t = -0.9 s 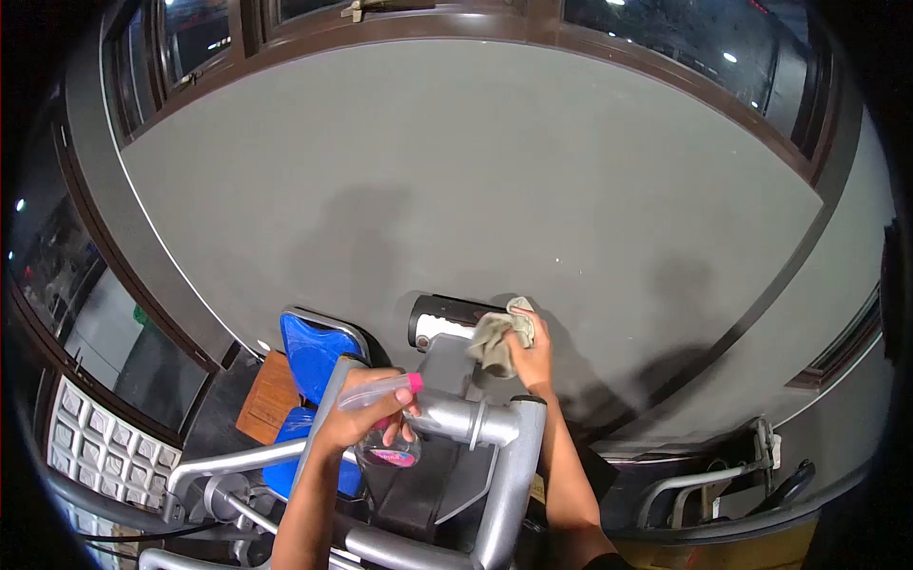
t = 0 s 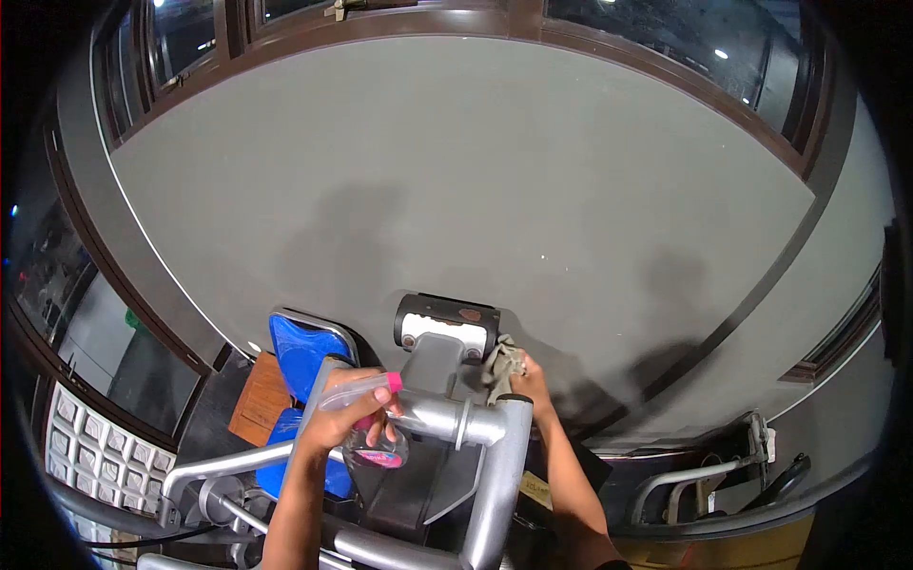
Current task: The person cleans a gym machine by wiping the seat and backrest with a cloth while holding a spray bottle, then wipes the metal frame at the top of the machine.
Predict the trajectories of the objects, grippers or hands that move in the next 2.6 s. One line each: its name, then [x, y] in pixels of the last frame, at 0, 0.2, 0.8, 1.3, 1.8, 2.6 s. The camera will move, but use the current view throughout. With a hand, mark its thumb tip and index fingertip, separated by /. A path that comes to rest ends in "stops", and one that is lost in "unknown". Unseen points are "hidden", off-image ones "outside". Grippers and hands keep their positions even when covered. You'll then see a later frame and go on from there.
clear spray bottle with pink nozzle: [371, 425] [369, 424] [351, 429] [346, 431] [242, 451] [210, 525]
beige cleaning cloth: [502, 366] [516, 342] [400, 323] [398, 334] [371, 396] [363, 370]
left hand: [387, 387]/[392, 406] [387, 385]/[392, 406] [390, 390]/[394, 406] [379, 386]/[391, 401] [291, 386]/[296, 420] [231, 479]/[241, 503]
right hand: [508, 370]/[507, 349] [525, 323]/[536, 299] [388, 332]/[386, 310] [386, 329]/[382, 304] [356, 382]/[359, 360] [343, 350]/[354, 332]

